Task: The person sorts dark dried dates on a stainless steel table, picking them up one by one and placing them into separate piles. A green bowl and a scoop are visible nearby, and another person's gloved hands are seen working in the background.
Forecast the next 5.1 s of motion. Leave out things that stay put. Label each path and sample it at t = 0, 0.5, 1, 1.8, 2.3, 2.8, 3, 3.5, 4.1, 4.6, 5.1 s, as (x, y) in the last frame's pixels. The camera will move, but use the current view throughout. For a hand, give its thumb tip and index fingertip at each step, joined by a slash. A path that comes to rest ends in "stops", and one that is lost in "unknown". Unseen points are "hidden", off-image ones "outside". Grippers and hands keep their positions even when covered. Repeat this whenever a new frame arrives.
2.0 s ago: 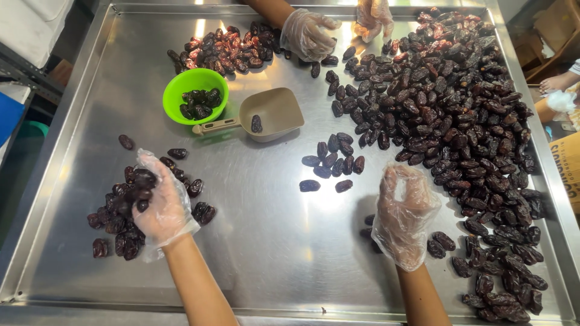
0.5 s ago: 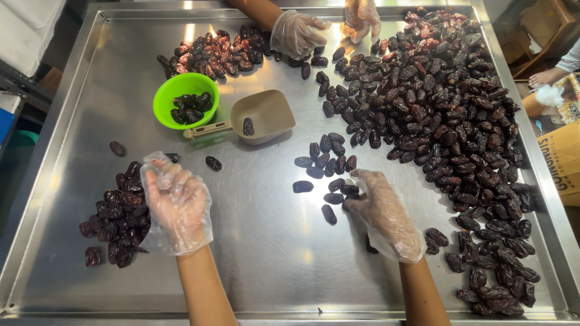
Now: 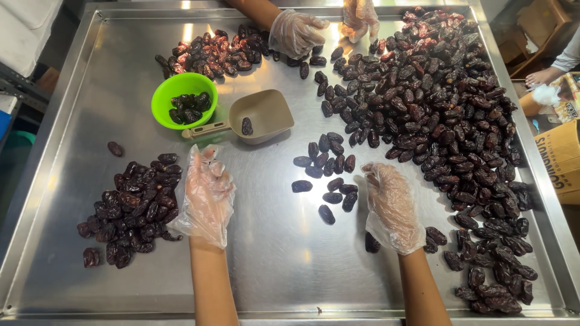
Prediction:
dark dried date: (302, 186) (302, 186) (302, 186) (302, 186) (302, 186) (304, 188) (305, 189) (301, 182) (304, 191) (270, 181) hidden
reddish-brown dried date: (350, 163) (350, 163) (350, 163) (350, 163) (350, 163) (350, 163) (348, 164) (359, 166) (335, 179) hidden hidden
left hand: (196, 152)/(209, 151) (194, 154)/(212, 154) (192, 153)/(210, 154) (190, 154)/(209, 154) (216, 151)/(229, 154) (305, 197)/(306, 179) (305, 196)/(305, 185) (314, 187)/(313, 176) (331, 188)/(324, 176) (291, 169)/(284, 163) (152, 117)/(151, 121)
right hand: (363, 178)/(359, 167) (362, 183)/(356, 170) (362, 180)/(356, 170) (363, 178)/(358, 171) (356, 180)/(354, 174) (333, 189)/(339, 198) (338, 181)/(328, 169) (368, 167)/(357, 162) (339, 187)/(341, 171) (341, 185)/(345, 164) (359, 168)/(358, 162)

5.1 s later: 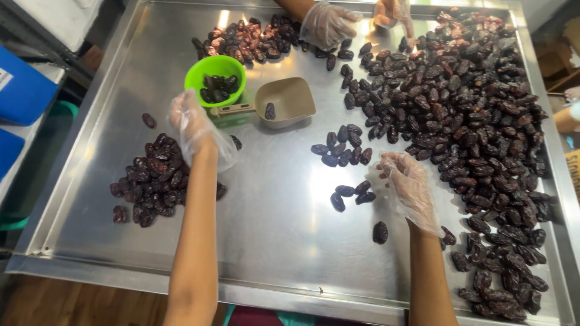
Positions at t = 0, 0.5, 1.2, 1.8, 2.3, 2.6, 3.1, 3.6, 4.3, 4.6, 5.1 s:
dark dried date: (330, 160) (330, 160) (330, 160) (330, 160) (344, 156) (349, 155) (339, 157) hidden hidden hidden hidden
dark dried date: (355, 156) (355, 156) (371, 163) (373, 162) (385, 156) (403, 153) (395, 163) hidden hidden hidden hidden
dark dried date: (344, 191) (344, 191) (344, 191) (344, 191) (344, 191) (344, 191) (344, 191) (344, 191) (341, 181) (336, 159) (336, 155)
left hand: (189, 90)/(188, 94) (320, 163)/(324, 145) (321, 160)/(321, 151) (326, 150)/(335, 152) (352, 154)/(350, 155) (356, 159)/(355, 154) (346, 160)/(347, 147) (351, 185)/(357, 179) (350, 194)/(347, 182) (330, 144)/(339, 141) (328, 149)/(341, 144)
right hand: (382, 160)/(382, 155) (368, 172)/(361, 156) (364, 173)/(365, 165) (367, 169)/(367, 161) (382, 169)/(377, 153) (399, 150)/(400, 151) (402, 161)/(391, 155) (359, 195)/(370, 198) (374, 179)/(364, 173) (357, 178)/(363, 166) (385, 164)/(388, 152)

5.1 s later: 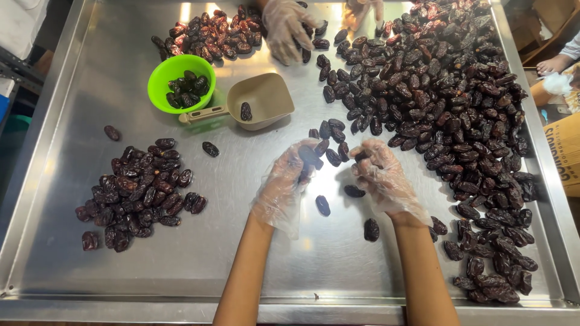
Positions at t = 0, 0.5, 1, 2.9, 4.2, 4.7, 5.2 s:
dark dried date: (354, 191) (354, 191) (364, 175) hidden hidden hidden hidden
dark dried date: (372, 230) (372, 230) (372, 230) hidden (372, 226) (353, 177) hidden
dark dried date: (210, 149) (210, 149) (210, 149) (210, 149) (191, 145) stops
left hand: (299, 152)/(313, 144) (299, 152)/(309, 155) (329, 214)/(332, 204) (292, 159)/(306, 159) (249, 143)/(230, 131) (343, 164)/(321, 130) (353, 168)/(350, 151)
right hand: (360, 160)/(363, 147) (351, 172)/(358, 172) (362, 162)/(360, 165) (322, 177)/(328, 174) (360, 236)/(375, 206) (342, 186)/(350, 173) (351, 160)/(347, 163)

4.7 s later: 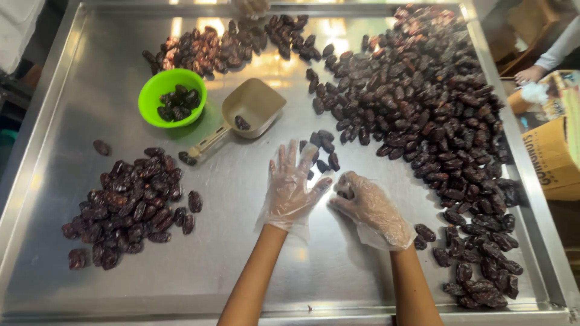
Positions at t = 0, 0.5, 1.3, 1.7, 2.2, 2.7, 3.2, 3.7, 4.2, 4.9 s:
dark dried date: hidden hidden (304, 192) (307, 174) (294, 164) (290, 163) (302, 169) hidden hidden hidden
dark dried date: hidden hidden (324, 191) (324, 191) (324, 186) (340, 175) (347, 172) hidden hidden hidden
dark dried date: hidden hidden hidden hidden hidden hidden hidden (296, 194) (294, 189) (292, 174)
left hand: (335, 178)/(313, 145) (345, 182)/(342, 165) (321, 198)/(309, 186) (319, 183)/(311, 160) (295, 167)/(295, 152) (282, 162)/(296, 156) (294, 167)/(301, 160) (291, 177)/(295, 175) (293, 194)/(299, 186) (302, 177)/(299, 156)
right hand: (334, 200)/(342, 186) (343, 174)/(339, 177) (347, 186)/(350, 172) (350, 179)/(348, 164) (316, 194)/(316, 183) (329, 188)/(331, 174) (347, 174)/(349, 166) (309, 205)/(319, 200) (337, 183)/(327, 185) (341, 174)/(337, 185)

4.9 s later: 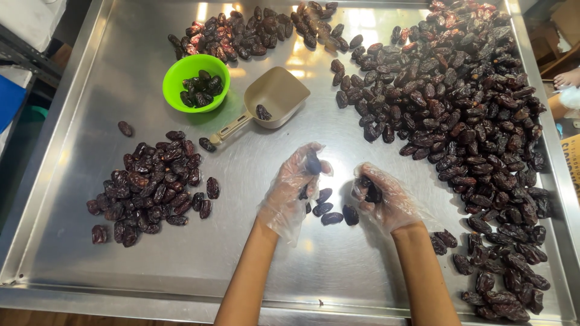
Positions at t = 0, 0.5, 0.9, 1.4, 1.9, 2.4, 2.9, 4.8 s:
dark dried date: (350, 215) (350, 215) (343, 214) (368, 176) hidden hidden hidden hidden
dark dried date: (324, 195) (324, 195) (324, 195) (328, 172) (338, 175) (338, 174) (319, 163) hidden
handful of dark dates: (371, 190) (380, 182) (372, 198) (380, 194) (369, 192) (370, 190) (364, 185) hidden
left hand: (323, 167)/(320, 146) (185, 106)/(169, 91) (304, 177)/(298, 160) (332, 171)/(334, 158) (332, 180)/(338, 165) (334, 181)/(341, 162) (312, 163)/(319, 149) (307, 163)/(318, 156)
right hand: (362, 167)/(357, 177) (376, 167)/(377, 172) (348, 215)/(350, 195) (380, 175)/(363, 174) (367, 169)/(358, 183) (375, 168)/(354, 172) (340, 190)/(341, 189) (337, 237)/(329, 227)

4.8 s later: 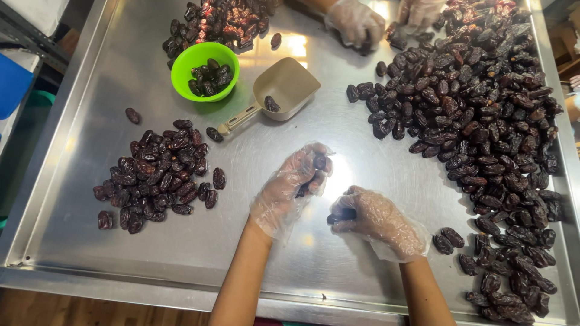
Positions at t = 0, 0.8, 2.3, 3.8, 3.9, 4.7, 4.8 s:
dark dried date: (339, 217) (365, 184) hidden hidden hidden hidden hidden
handful of dark dates: hidden (370, 200) (346, 199) (359, 192) (361, 191) hidden hidden
left hand: (317, 158)/(328, 151) (321, 162)/(333, 156) (344, 160)/(351, 180) (347, 173)/(346, 168) (336, 162)/(337, 156) (232, 123)/(231, 121) (324, 160)/(326, 148)
right hand: (343, 233)/(335, 223) (367, 196)/(368, 177) (358, 196)/(366, 179) (352, 174)/(356, 167) (349, 172)/(351, 170) (403, 222)/(385, 188) (362, 169)/(365, 159)

